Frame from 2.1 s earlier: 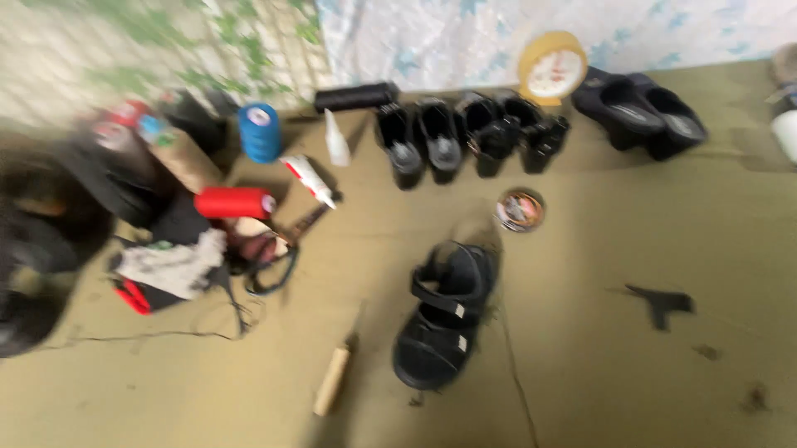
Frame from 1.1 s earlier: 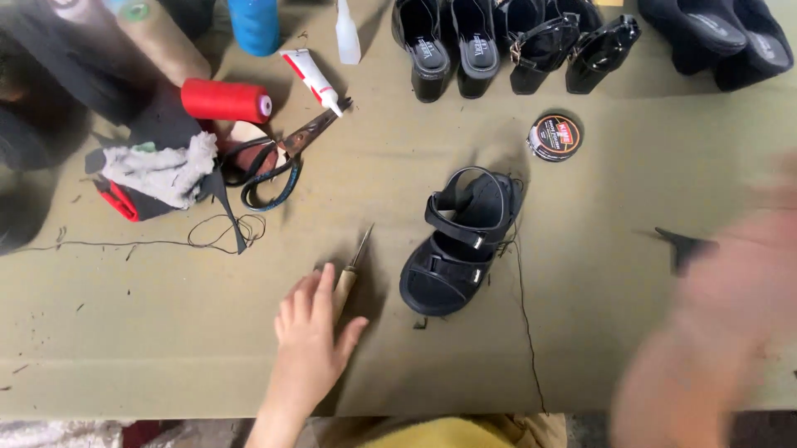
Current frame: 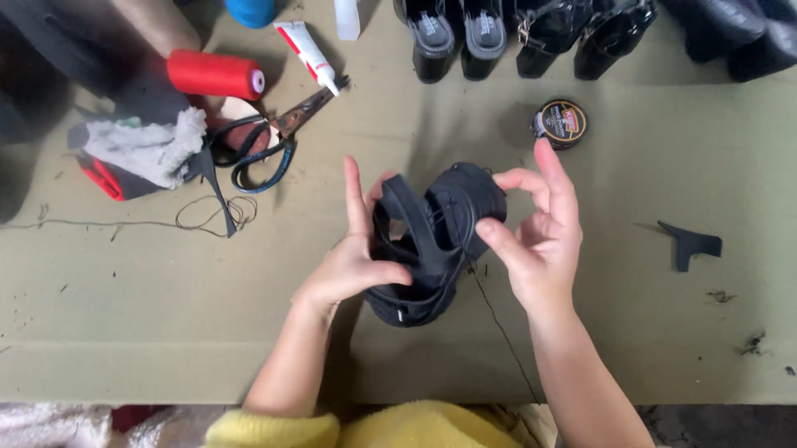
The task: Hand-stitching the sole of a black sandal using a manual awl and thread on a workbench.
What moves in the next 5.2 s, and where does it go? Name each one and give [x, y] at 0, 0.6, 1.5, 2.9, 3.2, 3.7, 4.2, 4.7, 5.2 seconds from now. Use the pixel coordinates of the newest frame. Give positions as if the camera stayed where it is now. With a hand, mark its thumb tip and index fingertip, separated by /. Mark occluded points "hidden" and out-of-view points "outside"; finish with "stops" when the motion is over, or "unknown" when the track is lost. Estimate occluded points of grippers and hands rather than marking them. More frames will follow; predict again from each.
black sandal: [433, 243] [389, 241] [389, 245] [386, 252] [365, 257] [361, 261] [357, 267] [365, 267] [374, 274]
black stitching thread: [501, 326] [444, 323] [444, 334] [431, 359] [411, 327] [379, 258] [370, 270] [368, 276] [386, 280]
left hand: [414, 281]/[345, 167] [363, 247]/[342, 181] [359, 248]/[341, 185] [354, 295]/[361, 248] [335, 285]/[356, 274] [353, 276]/[355, 260] [355, 277]/[346, 270] [329, 287]/[338, 286] [349, 284]/[364, 285]
right hand: [480, 220]/[549, 143] [436, 201]/[441, 199] [444, 229]/[473, 220] [413, 252]/[443, 170] [394, 267]/[398, 200] [378, 282]/[385, 214] [356, 303]/[357, 237] [375, 293]/[395, 223] [374, 299]/[391, 232]

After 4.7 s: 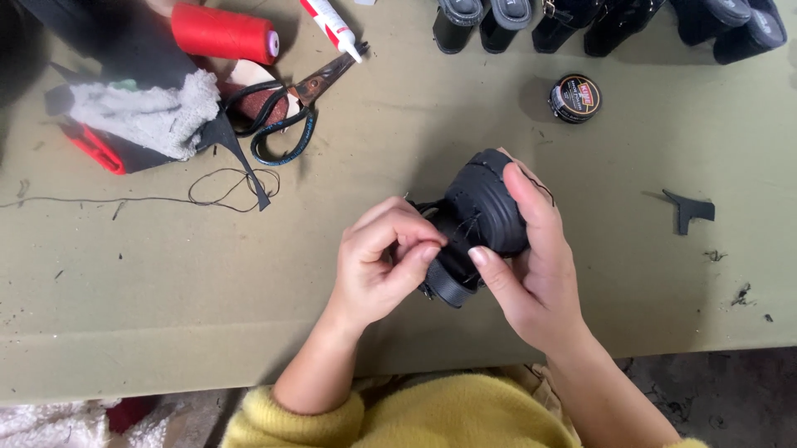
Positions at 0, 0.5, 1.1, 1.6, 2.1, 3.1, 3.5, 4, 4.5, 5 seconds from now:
black sandal: [473, 221] [483, 228] [494, 251] [484, 257] [479, 262] [487, 257] [488, 257] [484, 260] [481, 260] [475, 265]
black stitching thread: [461, 234] [478, 238] [485, 263] [478, 275] [476, 277] [462, 256] [470, 256] [469, 261] [464, 261] [466, 269]
left hand: [440, 242]/[445, 241] [455, 240]/[473, 239] [480, 262]/[465, 266] [477, 275]/[464, 280] [473, 279]/[449, 284] [448, 261]/[448, 263] [437, 269]/[468, 261] [463, 268]/[463, 272] [455, 269]/[458, 279] [462, 276]/[459, 286]
right hand: [480, 248]/[512, 174] [477, 254]/[517, 181] [482, 281]/[520, 220] [476, 287]/[506, 231] [473, 295]/[504, 237] [482, 292]/[524, 222] [481, 288]/[524, 222] [477, 297]/[512, 236] [472, 294]/[507, 233] [470, 312]/[504, 237]

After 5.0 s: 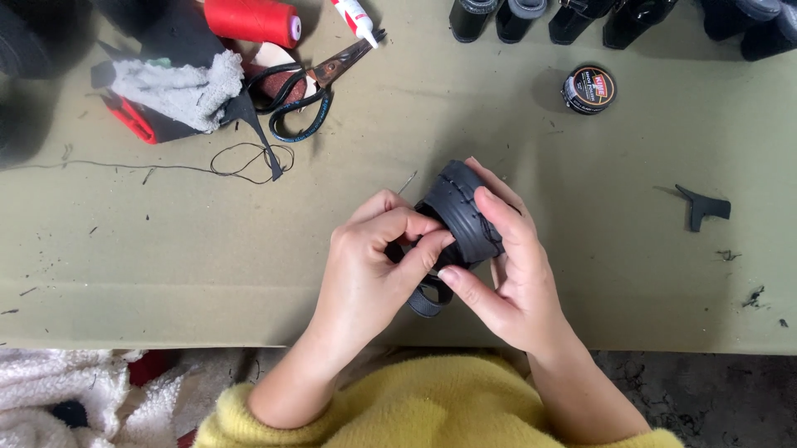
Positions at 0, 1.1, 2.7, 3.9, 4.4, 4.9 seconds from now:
black sandal: [455, 224] [464, 223] [503, 209] hidden hidden [710, 246]
wooden-handled awl: [407, 183] [407, 183] [407, 183] [401, 233] [399, 105] [376, 120]
black stitching thread: [452, 235] [439, 221] [211, 236] [459, 166] [459, 166] [347, 230]
left hand: [443, 236]/[439, 245] [431, 224]/[412, 217] [20, 227]/[68, 185] [398, 246]/[393, 218] [416, 140]/[406, 101] [323, 279]/[273, 242]
right hand: [448, 269]/[479, 194] [455, 262]/[488, 187] [533, 222]/[635, 155] unknown

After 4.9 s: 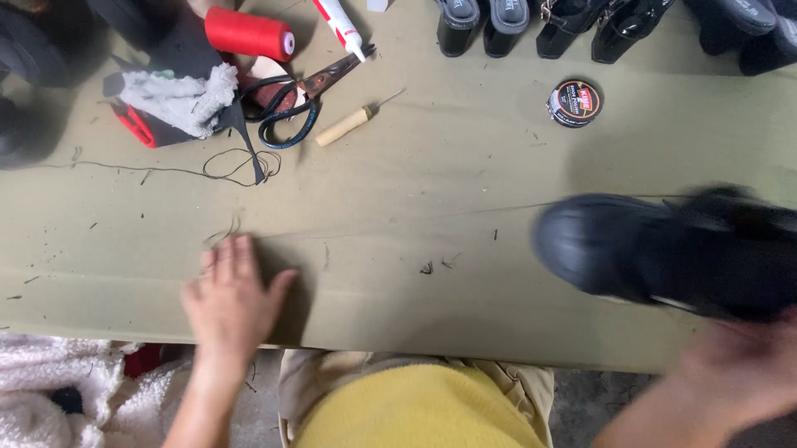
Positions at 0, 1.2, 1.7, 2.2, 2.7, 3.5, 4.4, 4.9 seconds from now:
black sandal: [673, 253] [423, 193] [425, 197] [422, 203] [442, 212] [428, 189] [416, 182] [428, 195]
black stitching thread: [324, 229] [239, 228] [242, 229] [238, 224] [244, 232] [233, 231] stops
left hand: [295, 275]/[248, 237] [364, 190]/[405, 164] [371, 193]/[407, 168] [373, 191]/[408, 172] [386, 200]/[416, 173] [374, 172]/[397, 160] [373, 163]/[369, 146] [370, 261]/[377, 281]
right hand: [744, 303]/[793, 294] [519, 211]/[528, 171] [498, 211]/[523, 192] [502, 196]/[505, 204] [553, 219]/[565, 238] [539, 177]/[502, 199] [490, 175]/[523, 196] [502, 201]/[537, 227]

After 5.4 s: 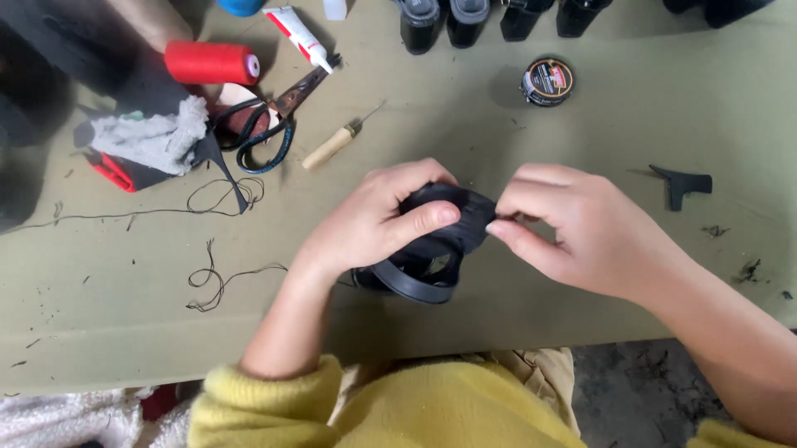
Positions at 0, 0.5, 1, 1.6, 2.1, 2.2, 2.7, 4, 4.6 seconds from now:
black sandal: [426, 241] [412, 230] [381, 224] [373, 221] [364, 226] [361, 232] [363, 236] [369, 232] [366, 230]
black stitching thread: [232, 276] [237, 259] [209, 261] [204, 267] [186, 267] [190, 266] [194, 266] [187, 269] [210, 269]
left hand: [454, 206]/[456, 199] [419, 190]/[427, 189] [377, 181]/[395, 181] [363, 176]/[384, 178] [356, 180]/[382, 182] [361, 186]/[384, 186] [363, 187]/[388, 193] [371, 220]/[383, 187] [353, 212]/[379, 178]
right hand: [491, 230]/[513, 236] [476, 215]/[487, 208] [479, 202]/[465, 211] [456, 210]/[470, 231] [446, 206]/[435, 226] [452, 215]/[438, 234] [467, 224]/[451, 244] [465, 185]/[442, 190] [483, 191]/[474, 180]

